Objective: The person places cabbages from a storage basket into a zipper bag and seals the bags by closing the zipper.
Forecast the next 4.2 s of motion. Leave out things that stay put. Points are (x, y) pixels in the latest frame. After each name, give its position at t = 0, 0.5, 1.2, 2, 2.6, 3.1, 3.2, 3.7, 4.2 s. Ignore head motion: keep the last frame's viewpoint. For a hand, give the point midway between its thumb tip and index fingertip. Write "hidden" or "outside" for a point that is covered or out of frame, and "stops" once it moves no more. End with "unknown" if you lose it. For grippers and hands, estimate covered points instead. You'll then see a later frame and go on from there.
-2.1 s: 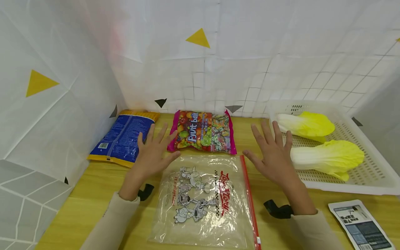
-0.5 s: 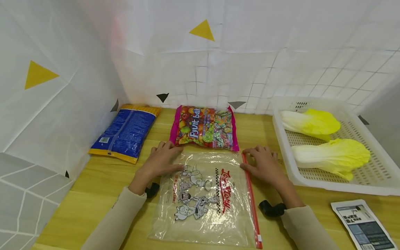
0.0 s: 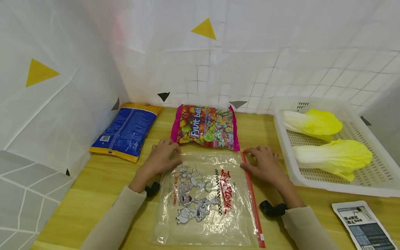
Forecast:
clear Toy Story bag with red zipper: (206, 194) (202, 193) (192, 187) (192, 165) (190, 162) (186, 163) stops
left hand: (186, 158) (184, 152) (176, 145) (174, 125) (180, 126) (214, 157) (215, 161) (213, 164) (210, 163)
right hand: (247, 159) (247, 159) (240, 166) (236, 161) (234, 156) (233, 159) (234, 159) stops

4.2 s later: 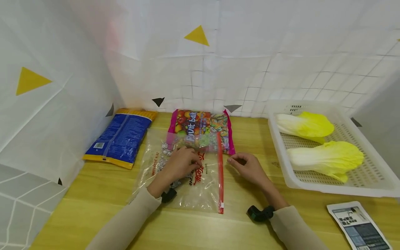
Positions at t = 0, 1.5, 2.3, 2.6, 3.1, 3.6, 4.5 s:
clear Toy Story bag with red zipper: (180, 168) (186, 159) (187, 157) (186, 157) (185, 156) (184, 154) (184, 153)
left hand: (206, 167) (206, 153) (205, 153) (205, 153) (204, 152) (202, 151) (201, 150)
right hand: (232, 162) (232, 165) (237, 151) (243, 146) (264, 137) (285, 132) (324, 140)

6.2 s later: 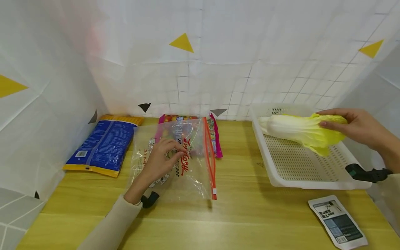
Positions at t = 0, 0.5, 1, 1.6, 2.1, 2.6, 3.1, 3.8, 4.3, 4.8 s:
clear Toy Story bag with red zipper: (172, 158) (170, 156) (170, 156) (170, 155) (170, 153) (165, 154) (160, 154) (161, 152) stops
larger yellow-white napa cabbage: (307, 130) (288, 125) (255, 131) (236, 143) (217, 151) (202, 158) (190, 161) (190, 159) (183, 159) (181, 156)
left hand: (189, 153) (187, 151) (188, 150) (187, 150) (189, 149) (189, 148) (188, 147) stops
right hand: (323, 120) (306, 114) (270, 120) (249, 130) (230, 137) (218, 143) (208, 147) (213, 153) (205, 154) (202, 151)

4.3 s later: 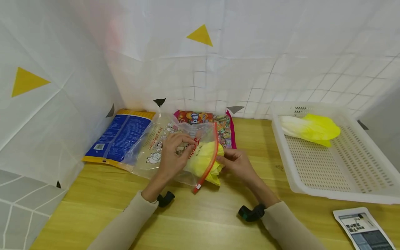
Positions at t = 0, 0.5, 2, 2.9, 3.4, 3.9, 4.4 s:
larger yellow-white napa cabbage: (197, 159) (196, 155) (186, 165) (185, 174) (186, 172) stops
right hand: (220, 154) (217, 151) (210, 165) (213, 175) (220, 158) (235, 138) (258, 120)

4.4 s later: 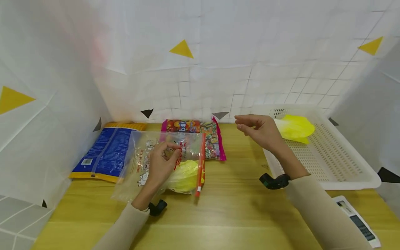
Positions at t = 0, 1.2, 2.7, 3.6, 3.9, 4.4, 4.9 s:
smaller yellow-white napa cabbage: (290, 128) (287, 129) (288, 134) (287, 137) (287, 137) (289, 135) (291, 135)
right hand: (241, 123) (290, 121) (297, 127) (298, 132) (297, 133) (301, 129) (304, 127)

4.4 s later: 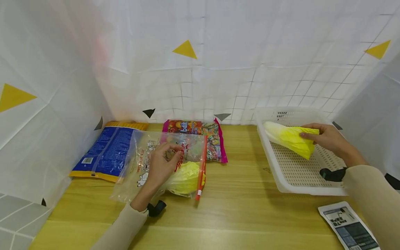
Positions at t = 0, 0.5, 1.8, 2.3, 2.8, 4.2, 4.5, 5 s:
clear Toy Story bag with red zipper: (162, 165) (162, 165) (161, 165) (161, 165) (160, 164) (157, 159) stops
larger yellow-white napa cabbage: (178, 178) (178, 177) (178, 173) (178, 171) (178, 170) (175, 166) stops
smaller yellow-white napa cabbage: (292, 138) (294, 138) (283, 118) (257, 129) (235, 145) (221, 147) (215, 150) (210, 150)
left hand: (187, 150) (186, 151) (184, 150) (182, 148) (181, 145) (175, 139) stops
right hand: (304, 132) (307, 130) (303, 111) (274, 120) (247, 135) (239, 142) (233, 147) (229, 149)

